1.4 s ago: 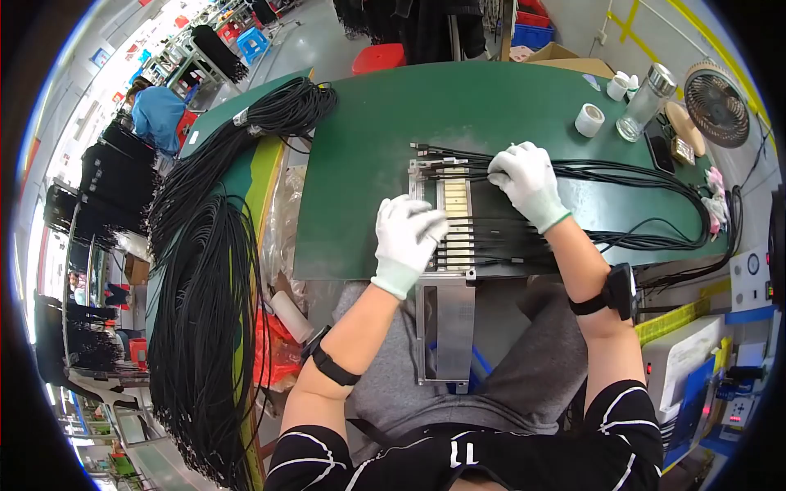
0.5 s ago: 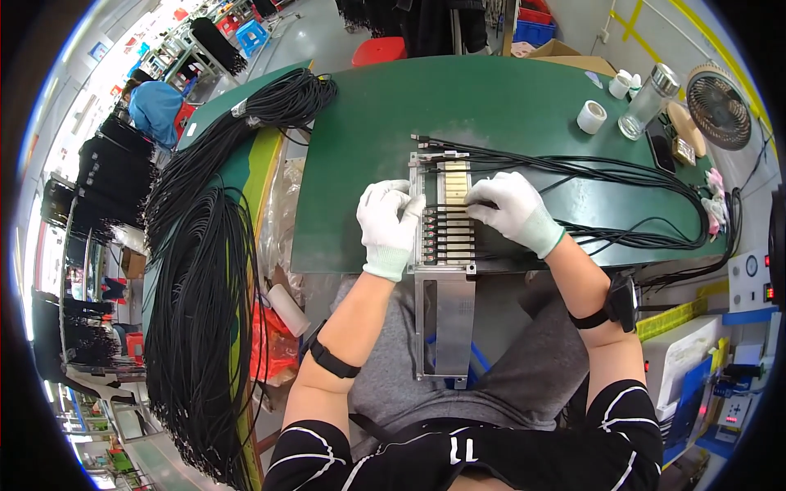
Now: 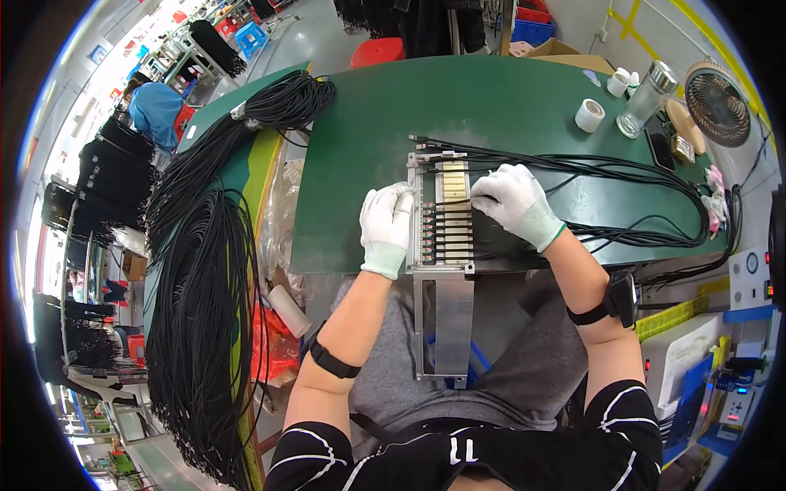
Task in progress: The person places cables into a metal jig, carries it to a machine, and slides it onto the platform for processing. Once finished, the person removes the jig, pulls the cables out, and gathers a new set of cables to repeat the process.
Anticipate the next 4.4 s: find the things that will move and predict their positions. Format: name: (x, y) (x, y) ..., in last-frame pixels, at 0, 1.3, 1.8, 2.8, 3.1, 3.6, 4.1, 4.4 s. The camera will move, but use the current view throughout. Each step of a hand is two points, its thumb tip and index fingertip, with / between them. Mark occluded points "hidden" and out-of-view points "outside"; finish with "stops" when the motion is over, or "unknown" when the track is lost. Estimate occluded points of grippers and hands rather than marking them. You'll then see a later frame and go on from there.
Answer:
left hand: (409, 197)/(409, 194) (437, 204)/(431, 204) (415, 195)/(410, 198) (454, 211)/(452, 193) (427, 191)/(421, 188) (418, 187)/(413, 189) (407, 184)/(409, 183) (437, 194)/(432, 183)
right hand: (474, 202)/(478, 198) (450, 213)/(455, 200) (475, 193)/(476, 186) (473, 170)/(476, 162) (483, 166)/(487, 156) (469, 188)/(475, 180) (477, 183)/(482, 181) (466, 190)/(473, 184)

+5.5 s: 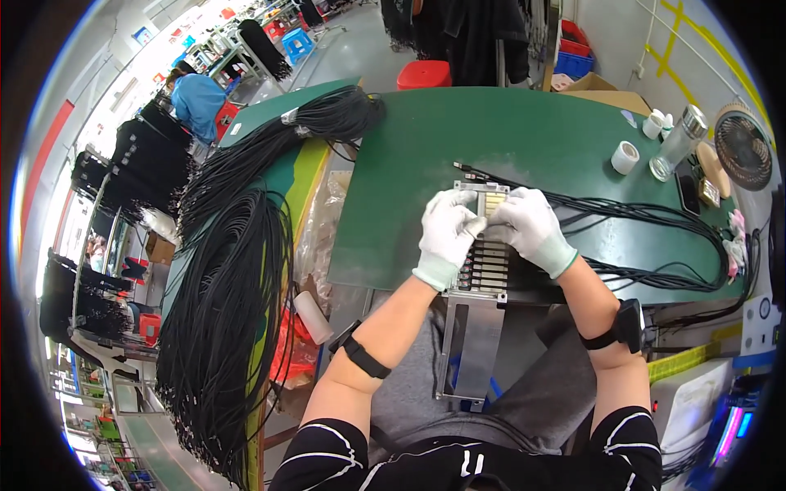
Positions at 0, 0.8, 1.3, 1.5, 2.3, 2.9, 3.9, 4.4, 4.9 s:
left hand: (480, 222)/(473, 221) (469, 216)/(466, 217) (468, 212)/(460, 214) (470, 212)/(462, 214) (453, 207)/(449, 204) (487, 230)/(487, 213) (476, 207)/(468, 212) (457, 200)/(449, 207) (458, 202)/(453, 198)
right hand: (488, 234)/(493, 221) (481, 221)/(484, 210) (481, 226)/(486, 213) (484, 222)/(491, 210) (509, 212)/(511, 209) (516, 187)/(522, 183) (481, 220)/(490, 210) (502, 207)/(506, 202) (506, 207)/(511, 203)

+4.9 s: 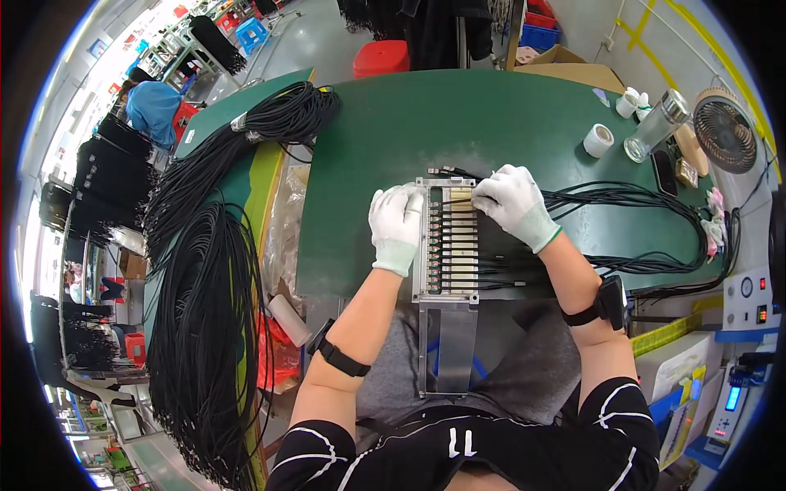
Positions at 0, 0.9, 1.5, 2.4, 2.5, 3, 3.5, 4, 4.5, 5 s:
left hand: (425, 199)/(420, 194) (433, 199)/(429, 194) (427, 193)/(423, 191) (422, 192)/(415, 196) (418, 191)/(413, 192) (411, 188)/(413, 186) (458, 216)/(457, 198) (421, 187)/(416, 192) (421, 193)/(417, 196) (415, 186)/(413, 186)
right hand: (476, 201)/(482, 198) (493, 180)/(497, 178) (482, 191)/(483, 180) (482, 196)/(483, 190) (481, 196)/(484, 191) (484, 195)/(486, 190) (487, 176)/(490, 172) (484, 192)/(490, 184) (475, 195)/(480, 185) (479, 189)/(480, 183)

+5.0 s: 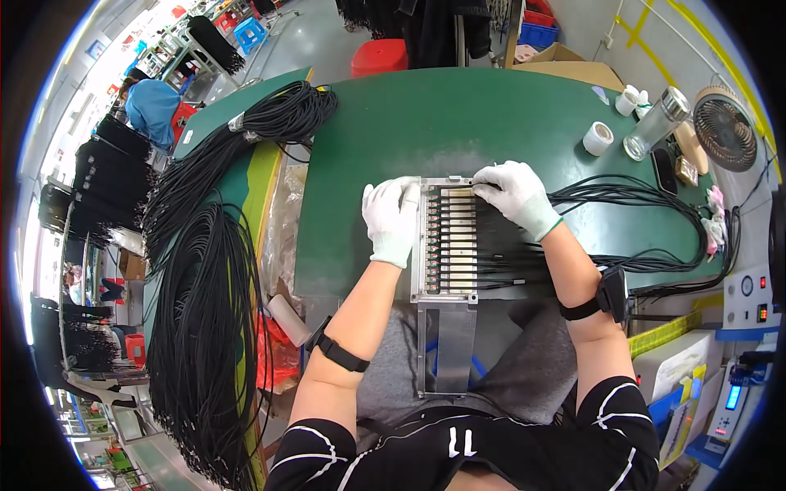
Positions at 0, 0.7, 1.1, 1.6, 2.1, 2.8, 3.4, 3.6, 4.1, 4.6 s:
metal cable jig with hinged lid: (446, 245) (448, 243) (451, 239) (445, 230) (450, 237) (442, 231) (442, 231) (442, 231) (425, 214) (628, 351)
metal cable jig with hinged lid: hidden hidden hidden hidden hidden (663, 430) (622, 361) (538, 291) (456, 287) (477, 306)
bunch of black cables: (639, 196) (644, 195) (612, 214) (612, 214) (612, 214) (612, 214) (612, 214) (612, 214) (612, 214) (653, 239)
bunch of black cables: hidden hidden hidden hidden hidden (598, 431) (583, 396) (548, 323) (471, 312) (493, 328)
left hand: (412, 185)/(411, 186) (460, 207)/(459, 186) (459, 199)/(460, 180) (429, 189)/(429, 168) (410, 182)/(415, 165) (384, 179)/(386, 163) (556, 387)/(572, 354) (505, 334)/(520, 311) (433, 307)/(446, 278) (419, 317)/(434, 286)
right hand: (477, 188)/(478, 182) (492, 187)/(494, 183) (480, 343)/(448, 337) (473, 229)/(469, 207) (607, 288)/(613, 265) (674, 455)/(674, 461) (691, 340)/(683, 327) (597, 235)/(589, 227) (405, 188)/(426, 172) (639, 297)/(677, 271)

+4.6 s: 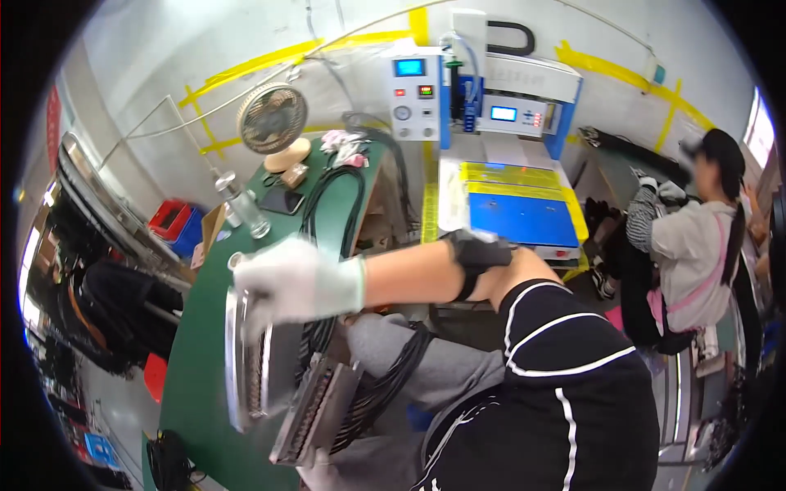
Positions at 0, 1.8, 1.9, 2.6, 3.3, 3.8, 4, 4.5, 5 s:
metal cable jig with hinged lid: (262, 356) (515, 203) (515, 202) (521, 206) (517, 203) (517, 198) (518, 198) (521, 192) (518, 189)
metal cable jig with hinged lid: (316, 411) (267, 359) stops
bunch of black cables: (325, 233) (519, 273) (520, 273) (523, 265) (524, 263) (525, 250) (527, 248) (532, 233) (530, 219)
bunch of black cables: (383, 387) (383, 343) stops
left hand: (328, 451)/(307, 434) (232, 417)/(240, 413) (232, 417)/(240, 413) (229, 417)/(237, 412) (221, 434)/(234, 433) (222, 435)/(237, 431) (224, 434)/(238, 428) (225, 429)/(240, 432) (224, 417)/(242, 421)
right hand: (250, 333)/(246, 295) (539, 184)/(543, 200) (538, 183)/(542, 200) (544, 187)/(548, 203) (541, 184)/(546, 201) (540, 189)/(550, 201) (540, 188)/(553, 199) (520, 191)/(525, 187) (513, 189)/(519, 186)

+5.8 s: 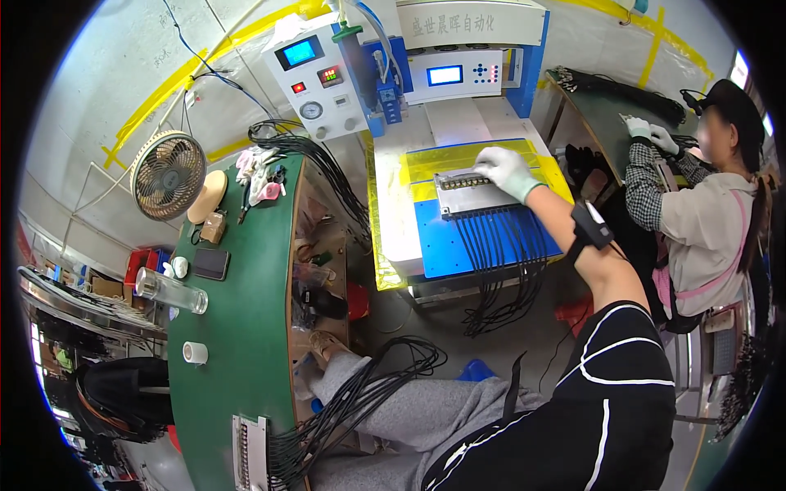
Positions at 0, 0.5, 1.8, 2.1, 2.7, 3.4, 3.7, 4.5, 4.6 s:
metal cable jig with hinged lid: (481, 190) (472, 149) stops
metal cable jig with hinged lid: (250, 454) (250, 454) (252, 455) (250, 454) (248, 439) (248, 407) (249, 419) (256, 447) (257, 445)
bunch of black cables: (506, 263) (489, 227) stops
bunch of black cables: (357, 395) (357, 395) (357, 395) (357, 395) (357, 395) (357, 395) (357, 395) (323, 430) (322, 427)
left hand: (248, 485)/(255, 472) (248, 485)/(253, 472) (249, 485)/(250, 472) (255, 484)/(254, 472) (272, 480)/(254, 478) (273, 473)/(251, 476) (277, 471)/(256, 470) stops
right hand: (479, 172)/(484, 165) (570, 241)/(566, 207) (477, 217)/(485, 184) (406, 304)/(398, 286) (286, 403)/(273, 383) (285, 402)/(279, 386) (264, 411)/(268, 392) (247, 409)/(256, 394) (247, 406)/(256, 393)

